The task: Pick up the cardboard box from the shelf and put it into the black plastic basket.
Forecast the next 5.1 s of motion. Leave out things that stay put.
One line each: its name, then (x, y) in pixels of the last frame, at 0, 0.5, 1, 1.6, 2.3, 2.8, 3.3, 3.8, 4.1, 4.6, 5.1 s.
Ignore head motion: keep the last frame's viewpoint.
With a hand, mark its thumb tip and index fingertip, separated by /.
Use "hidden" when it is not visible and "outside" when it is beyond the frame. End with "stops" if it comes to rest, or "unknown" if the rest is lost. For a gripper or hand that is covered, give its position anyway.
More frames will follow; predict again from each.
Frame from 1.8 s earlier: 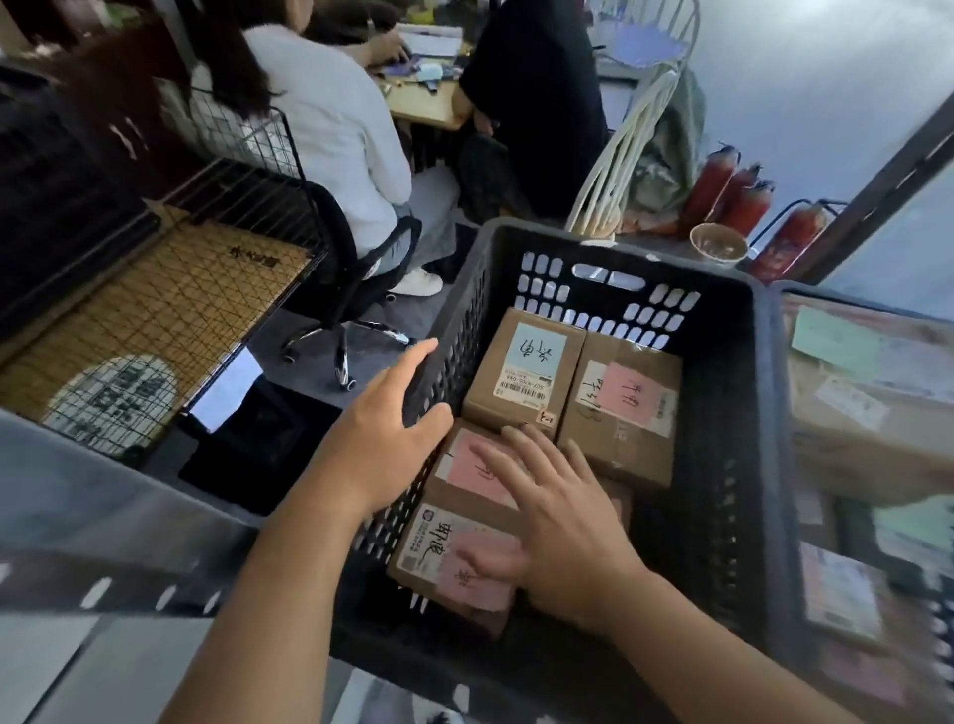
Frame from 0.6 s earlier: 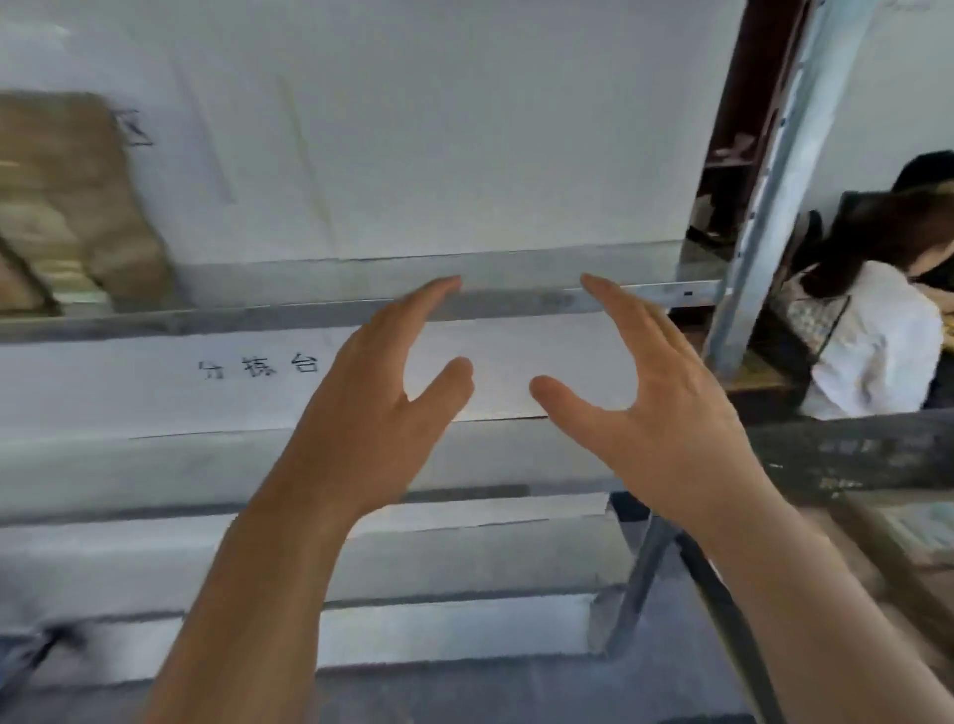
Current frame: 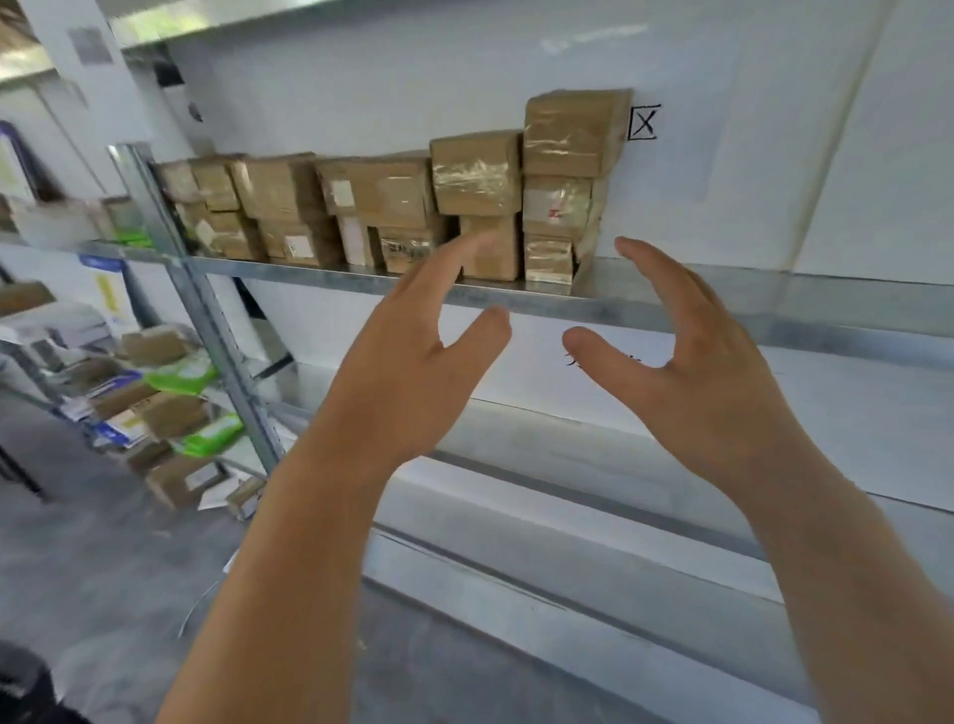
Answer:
cardboard box with pink note and small hole: (575, 133) (575, 133) (589, 135) (663, 62) outside outside outside outside hidden outside outside
left hand: (502, 300)/(501, 219) (527, 86)/(529, 50) (555, 78)/(568, 83) (537, 69)/outside outside outside outside outside outside outside outside
right hand: (573, 329)/(623, 227) (574, 108)/(608, 76) (592, 71)/(577, 105) (669, 119)/outside outside unknown

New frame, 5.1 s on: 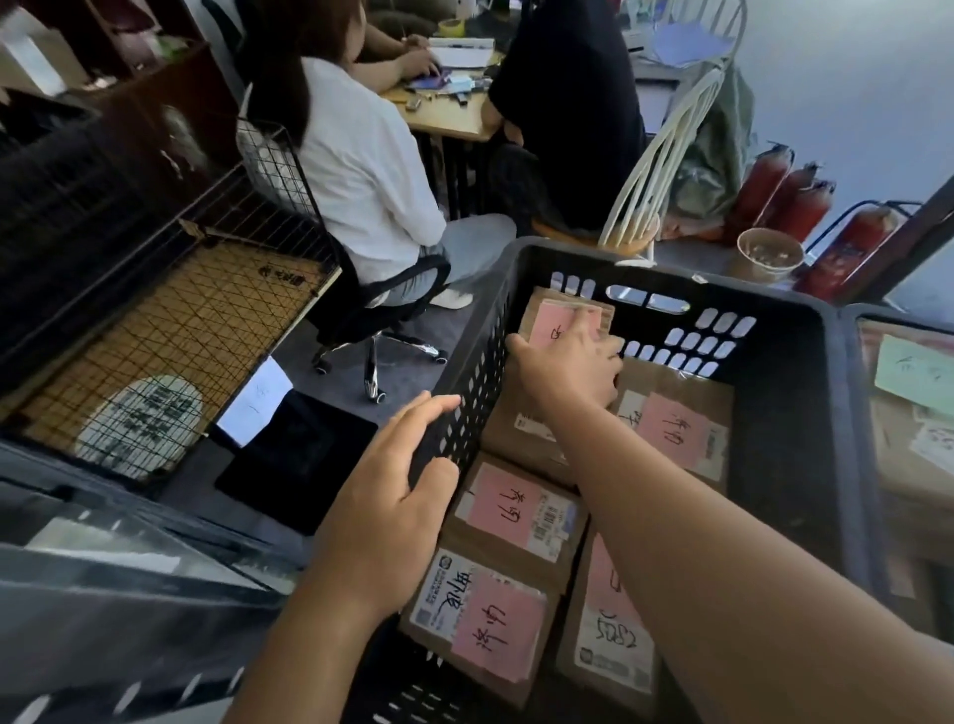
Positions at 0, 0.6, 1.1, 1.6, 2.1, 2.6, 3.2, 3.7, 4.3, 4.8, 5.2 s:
cardboard box with pink note and small hole: (563, 334) (546, 352) stops
left hand: (443, 452)/(466, 390) (492, 443)/(499, 359) unknown
right hand: (509, 337)/(581, 313) (578, 348)/(650, 243) unknown

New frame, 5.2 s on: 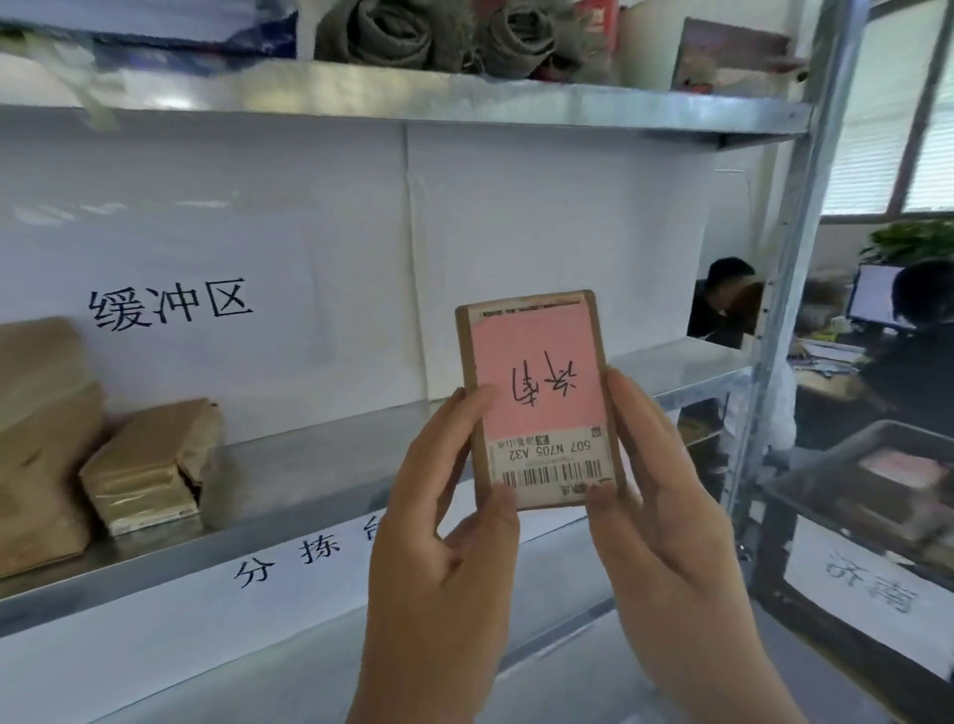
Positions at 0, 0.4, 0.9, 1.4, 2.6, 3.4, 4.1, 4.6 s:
small printed cardboard box with pink note: (540, 400) outside outside outside outside stops
left hand: (502, 486)/(497, 395) (937, 528)/outside outside outside (885, 440)/(882, 431) outside (922, 386)/(900, 341) (559, 536)/(509, 439)
right hand: (600, 499)/(613, 378) outside outside outside (935, 488)/outside outside outside (600, 519)/(586, 394)

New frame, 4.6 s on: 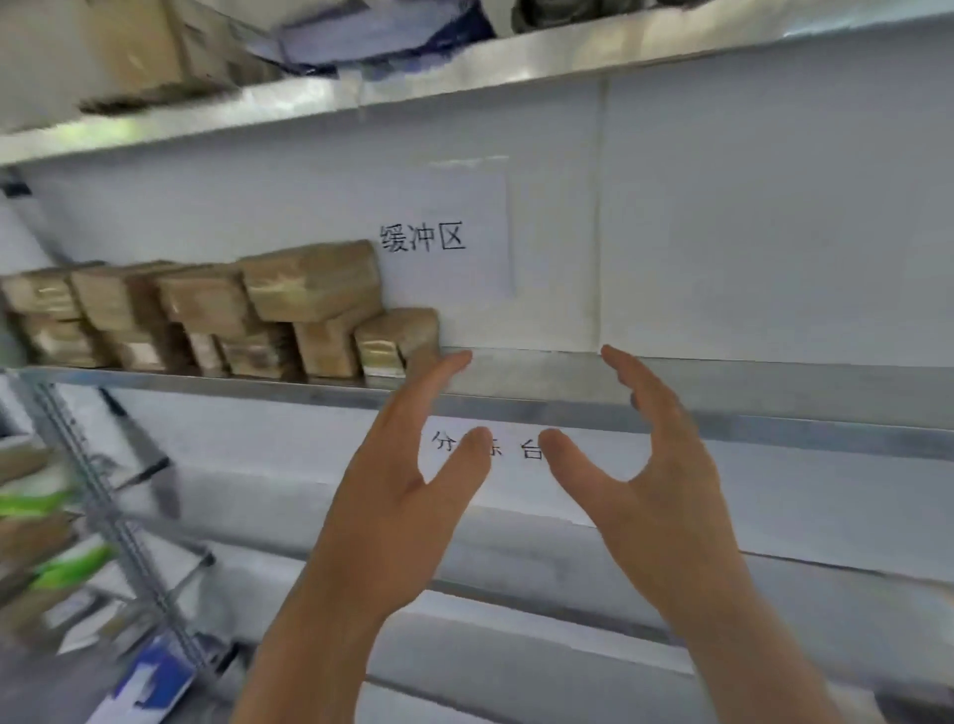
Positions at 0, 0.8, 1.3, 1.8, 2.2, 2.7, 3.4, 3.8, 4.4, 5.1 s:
narrow taped cardboard box with pink note: (396, 342) (396, 342) (399, 333) (401, 328) (429, 408) (850, 590) hidden hidden hidden hidden
left hand: (486, 423)/(477, 343) (352, 331)/(347, 296) (382, 316)/(367, 297) (371, 352)/(360, 292) (392, 401)/(394, 406) (755, 599)/(784, 517) unknown
right hand: (551, 440)/(607, 341) (370, 349)/(405, 319) (403, 314)/(423, 307) (416, 360)/(416, 307) (440, 434)/(446, 451) outside unknown

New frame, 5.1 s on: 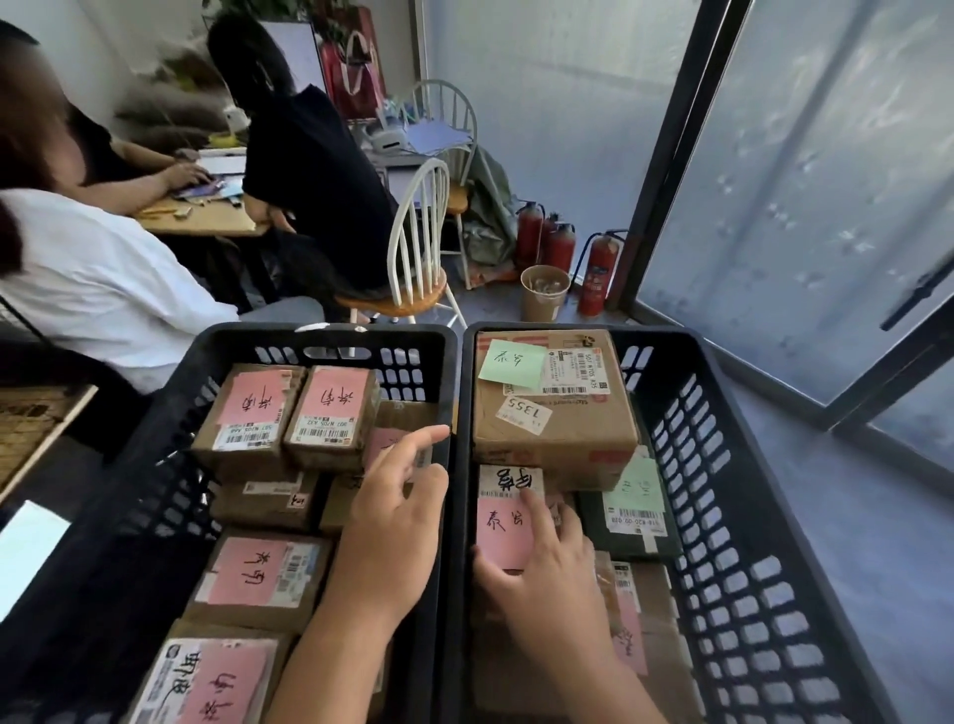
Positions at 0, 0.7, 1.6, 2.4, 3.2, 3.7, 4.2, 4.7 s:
narrow taped cardboard box with pink note: (510, 519) (515, 542) stops
left hand: (433, 454)/(455, 423) (243, 581)/(224, 465) unknown
right hand: (473, 542)/(525, 476) (379, 537)/(401, 367) unknown

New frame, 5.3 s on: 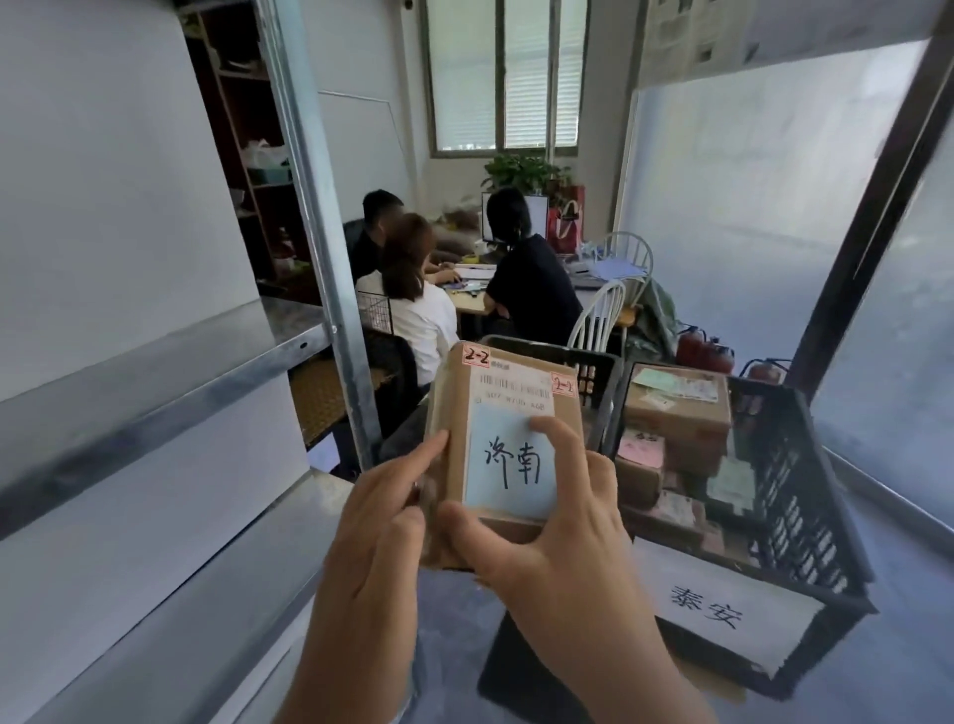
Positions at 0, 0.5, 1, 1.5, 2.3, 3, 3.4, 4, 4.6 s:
cardboard box with blue note and round logo: (504, 455) (483, 356) (499, 384) (486, 422) (478, 432) (463, 322) hidden hidden hidden
left hand: (412, 499)/(446, 433) (402, 368)/(434, 340) (426, 338)/(445, 324) (430, 350)/(447, 347) (436, 368)/(452, 364) (441, 284)/(448, 266) (384, 301)/(363, 250) unknown
right hand: (442, 519)/(517, 418) (445, 382)/(497, 318) (479, 395)/(504, 353) (490, 442)/(476, 397) (480, 448)/(472, 407) (461, 302)/(470, 245) (410, 318)/(387, 230) unknown

